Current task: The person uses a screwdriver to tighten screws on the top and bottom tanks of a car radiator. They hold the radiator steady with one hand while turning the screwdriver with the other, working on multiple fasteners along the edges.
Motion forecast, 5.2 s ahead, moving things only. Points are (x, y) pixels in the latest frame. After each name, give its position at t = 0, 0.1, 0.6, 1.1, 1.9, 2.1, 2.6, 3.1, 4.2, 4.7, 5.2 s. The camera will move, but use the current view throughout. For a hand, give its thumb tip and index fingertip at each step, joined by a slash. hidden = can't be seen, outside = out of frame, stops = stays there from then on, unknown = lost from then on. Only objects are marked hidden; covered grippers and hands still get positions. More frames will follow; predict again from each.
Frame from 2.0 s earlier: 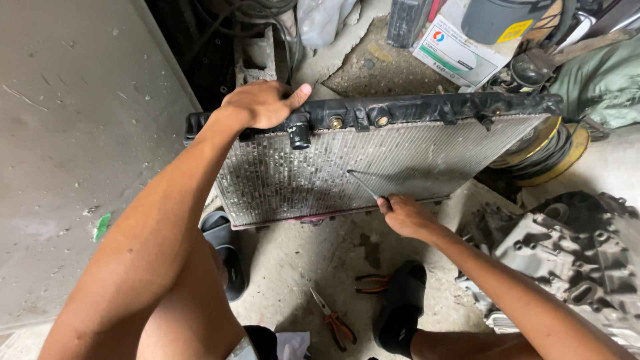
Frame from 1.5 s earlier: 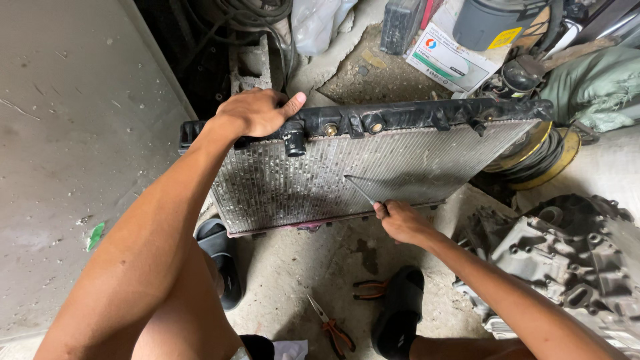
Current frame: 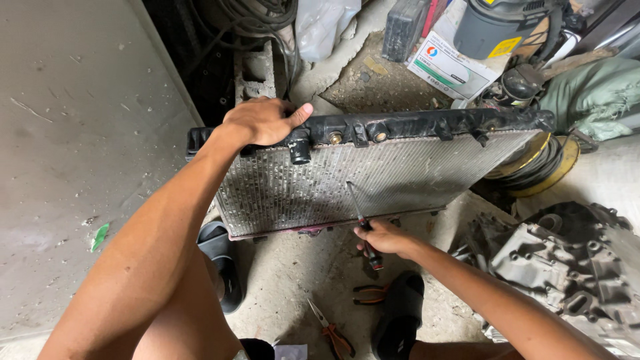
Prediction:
screwdriver with black and red handle: (365, 226) (365, 226) (367, 229) (365, 228) (364, 227) (364, 227) (363, 225) (359, 232) (333, 221) stops
right hand: (356, 227)/(358, 235) (356, 231)/(360, 237) (358, 234)/(364, 243) (354, 233)/(361, 241) (354, 233)/(362, 241) (353, 232)/(360, 240) (355, 228)/(357, 236) (352, 241)/(359, 247) (327, 231)/(338, 234) stops

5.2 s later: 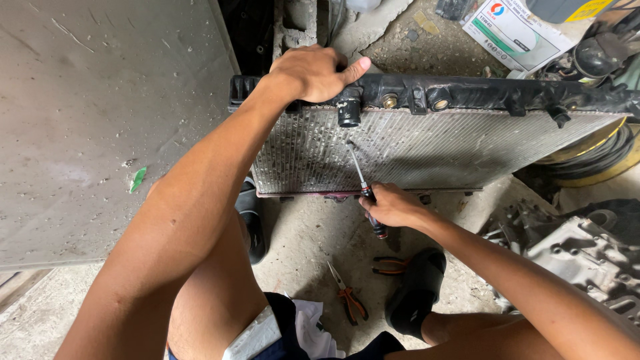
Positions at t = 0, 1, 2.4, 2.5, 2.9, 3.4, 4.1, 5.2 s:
screwdriver with black and red handle: (367, 192) (373, 208) (434, 218) stops
left hand: (370, 64)/(335, 81) (369, 63)/(327, 92) (363, 59)/(312, 79) (364, 59)/(313, 82) (363, 60)/(313, 86) (365, 54)/(320, 74) (367, 54)/(321, 92) (365, 51)/(322, 91)
right hand: (360, 201)/(371, 207) (366, 217)/(377, 225) (433, 225)/(452, 230) (433, 225)/(451, 229) (434, 225)/(451, 226) (433, 225)/(455, 233) (431, 223)/(451, 229) (431, 223)/(450, 229)

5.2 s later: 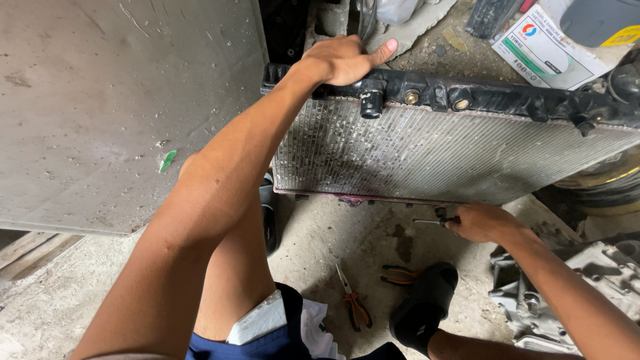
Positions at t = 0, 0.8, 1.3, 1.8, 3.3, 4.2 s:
screwdriver with black and red handle: (449, 222) (447, 216) (447, 214) (436, 208) (450, 221) (449, 221)
left hand: (395, 45)/(349, 84) (385, 48)/(346, 61) (385, 55)/(356, 86) (386, 57)/(348, 83) (388, 61)/(347, 58) (383, 61)/(343, 65)
right hand: (448, 226)/(467, 235) (449, 221)/(464, 224) (447, 218)/(460, 223) (437, 212)/(451, 209) (448, 224)/(460, 222) (449, 224)/(467, 224)

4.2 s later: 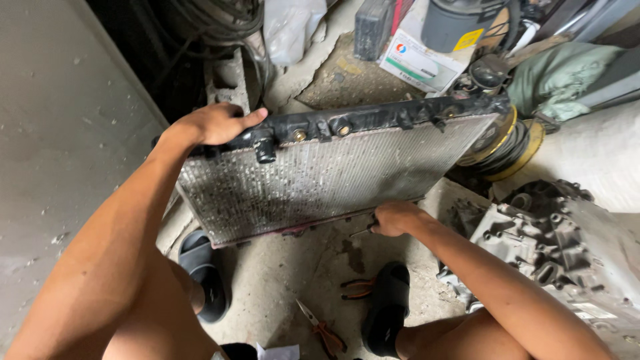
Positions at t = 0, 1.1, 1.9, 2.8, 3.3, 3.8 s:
screwdriver with black and red handle: (373, 228) (367, 210) (358, 213) (364, 216) stops
left hand: (264, 111)/(236, 118) (258, 102)/(240, 117) (258, 102)/(239, 119) (236, 91)/(236, 123) (236, 101)/(237, 120) (241, 111)/(233, 122)
right hand: (372, 231)/(389, 226) (364, 214)/(379, 207) (357, 215)/(372, 209) (363, 219)/(377, 218) stops

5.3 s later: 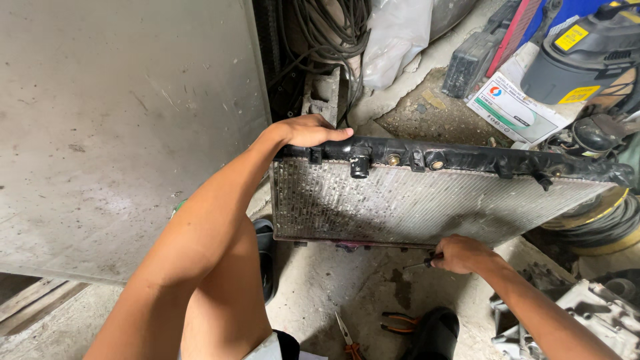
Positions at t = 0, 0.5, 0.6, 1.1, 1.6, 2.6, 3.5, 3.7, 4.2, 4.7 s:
screwdriver with black and red handle: (432, 261) (403, 241) (395, 224) (407, 144) (412, 158) (378, 148) (374, 144) (364, 143) (358, 129) (356, 134)
left hand: (350, 134)/(334, 138) (352, 130)/(333, 142) (352, 128)/(329, 138) (352, 130)/(329, 139) (356, 140)/(336, 145) (349, 138)/(318, 160) (347, 138)/(315, 170) (347, 145)/(318, 165) (350, 155)/(323, 159) (352, 159)/(313, 168)
right hand: (433, 265)/(441, 260) (400, 245)/(409, 236) (394, 224)/(404, 218) (432, 128)/(436, 132) (413, 139)/(420, 142) (442, 110)/(416, 134) (430, 96)/(397, 116) (409, 99)/(383, 121) (397, 74)/(377, 99) (388, 78)/(371, 102)

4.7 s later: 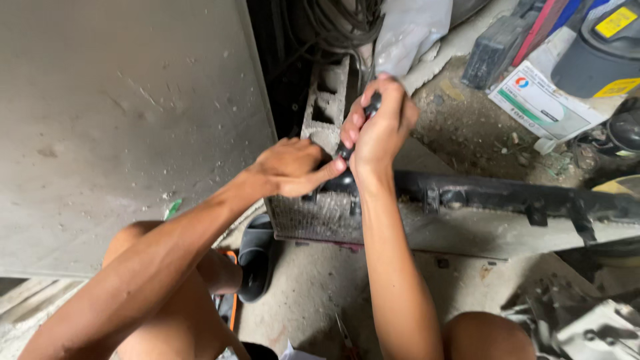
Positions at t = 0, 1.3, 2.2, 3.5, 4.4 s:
car radiator with black tank: (424, 212) (424, 207) (422, 208) (416, 199) (432, 234)
screwdriver with black and red handle: (349, 143) (354, 135) (353, 170) (340, 139) (352, 173)
left hand: (347, 167)/(306, 174) (344, 154)/(312, 168) (328, 213)/(316, 149) (291, 198)/(302, 157) (289, 203)/(307, 158)
right hand: (387, 78)/(368, 106) (395, 64)/(379, 95) (390, 131)/(372, 161) (373, 59)/(359, 89) (358, 128)/(340, 166)

